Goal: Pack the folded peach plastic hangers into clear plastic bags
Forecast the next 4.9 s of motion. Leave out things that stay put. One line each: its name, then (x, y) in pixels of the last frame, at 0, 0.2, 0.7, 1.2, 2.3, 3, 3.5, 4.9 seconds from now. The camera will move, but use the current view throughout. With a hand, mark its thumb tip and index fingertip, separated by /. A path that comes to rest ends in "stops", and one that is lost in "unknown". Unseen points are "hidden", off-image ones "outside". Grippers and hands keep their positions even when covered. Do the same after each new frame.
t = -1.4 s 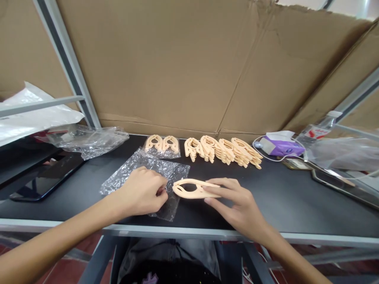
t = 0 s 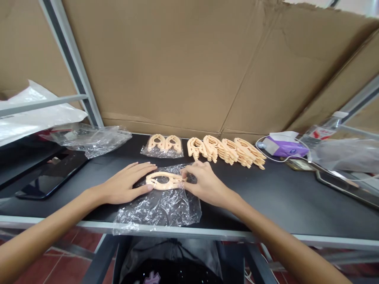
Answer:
clear plastic bag: (159, 201) (160, 201) (161, 201) (157, 200) (148, 203) (147, 205) (157, 195) (157, 195)
folded peach plastic hanger: (165, 181) (166, 181) (165, 182) (157, 179) (147, 180) (144, 180) (150, 177) (152, 176)
right hand: (181, 185)/(182, 183) (185, 185)/(182, 185) (194, 199)/(182, 192) (182, 196)/(171, 185) (184, 203)/(168, 191) (165, 224)/(164, 188) (197, 151)/(196, 160) (212, 149)/(210, 150)

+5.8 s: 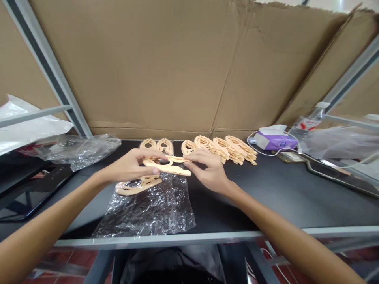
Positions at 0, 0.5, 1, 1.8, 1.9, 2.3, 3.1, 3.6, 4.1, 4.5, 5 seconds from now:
folded peach plastic hanger: (166, 165) (157, 173) (167, 153) (165, 158) (165, 158) (167, 164) (190, 197) (167, 203) (171, 202) (160, 202) (154, 207)
left hand: (162, 172)/(168, 159) (163, 169)/(166, 152) (164, 142)/(160, 146) (168, 165)/(160, 154) (168, 165)/(159, 155) (171, 172)/(165, 161) (132, 207)/(140, 182) (136, 207)/(143, 181) (140, 207)/(147, 183) stops
right hand: (186, 162)/(180, 160) (187, 162)/(181, 158) (180, 165)/(179, 161) (177, 169)/(177, 172) (178, 169)/(178, 168) (179, 178)/(177, 152) (201, 211)/(193, 182) (191, 208)/(173, 186) (195, 209)/(182, 183) (184, 209)/(175, 183) (177, 199)/(174, 193)

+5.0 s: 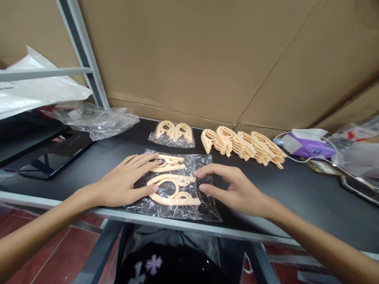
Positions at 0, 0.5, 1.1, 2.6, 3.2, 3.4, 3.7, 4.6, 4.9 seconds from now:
folded peach plastic hanger: (172, 190) (167, 187) (156, 190) (152, 185) stops
left hand: (158, 186)/(162, 164) (158, 184)/(161, 162) (158, 186)/(160, 160) (153, 184)/(158, 159) stops
right hand: (201, 187)/(197, 180) (196, 197)/(192, 175) (179, 204)/(178, 180) (225, 140)/(222, 144) (209, 145)/(210, 142) (204, 146)/(207, 144) (209, 143)/(208, 145) (211, 148)/(217, 145) (222, 147)/(218, 146)

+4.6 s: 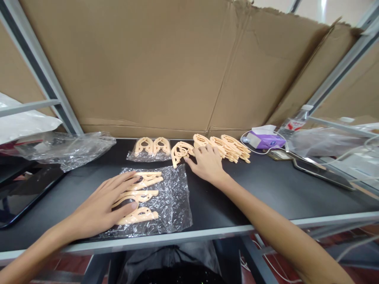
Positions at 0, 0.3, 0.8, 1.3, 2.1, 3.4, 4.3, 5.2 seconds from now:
folded peach plastic hanger: (183, 151) (183, 151) (183, 153) (184, 153) (206, 151) (219, 189) (176, 182) (152, 180)
right hand: (187, 158)/(193, 154) (197, 155)/(194, 154) (193, 157)/(192, 150) (195, 154)/(195, 149) (234, 149)/(234, 143) (228, 201)/(223, 180) (187, 191)/(190, 175) (172, 185)/(174, 184)

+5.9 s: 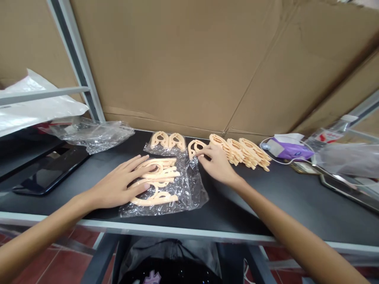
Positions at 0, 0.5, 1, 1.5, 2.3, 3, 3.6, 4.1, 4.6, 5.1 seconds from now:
clear plastic bag: (165, 187) (164, 188) (164, 188) (164, 188) (164, 188) (164, 188) (159, 189) stops
folded peach plastic hanger: (198, 148) (197, 148) (200, 149) (198, 149) (202, 146) (207, 178) (165, 193) (157, 202) (150, 205) (144, 204)
right hand: (198, 157)/(192, 158) (187, 156)/(194, 155) (195, 156)/(207, 148) (190, 155)/(204, 145) (201, 150)/(206, 140) (226, 183)/(223, 172) (185, 201)/(177, 182) (182, 190)/(177, 192) (175, 214)/(175, 199) (200, 159)/(195, 159)

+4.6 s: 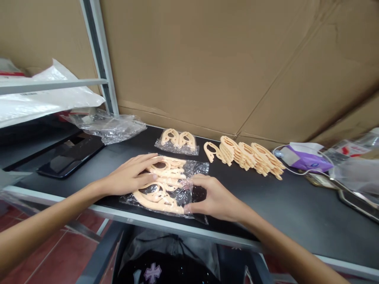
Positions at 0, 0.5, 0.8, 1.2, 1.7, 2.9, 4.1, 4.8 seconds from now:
folded peach plastic hanger: (214, 152) (215, 150) (214, 154) (215, 162) (219, 170) (187, 184) (164, 184) (171, 183)
left hand: (157, 175)/(163, 159) (156, 175)/(164, 161) (156, 175)/(163, 160) (156, 175)/(163, 160) (157, 176)/(163, 160) (157, 171)/(162, 160) (156, 172)/(163, 162) (176, 209)/(188, 187)
right hand: (183, 210)/(184, 196) (211, 159)/(206, 159) (208, 163)/(208, 165) (207, 170)/(214, 158) (217, 181)/(221, 170) (201, 199)/(205, 177) (183, 184)/(180, 192) (209, 179)/(199, 176)

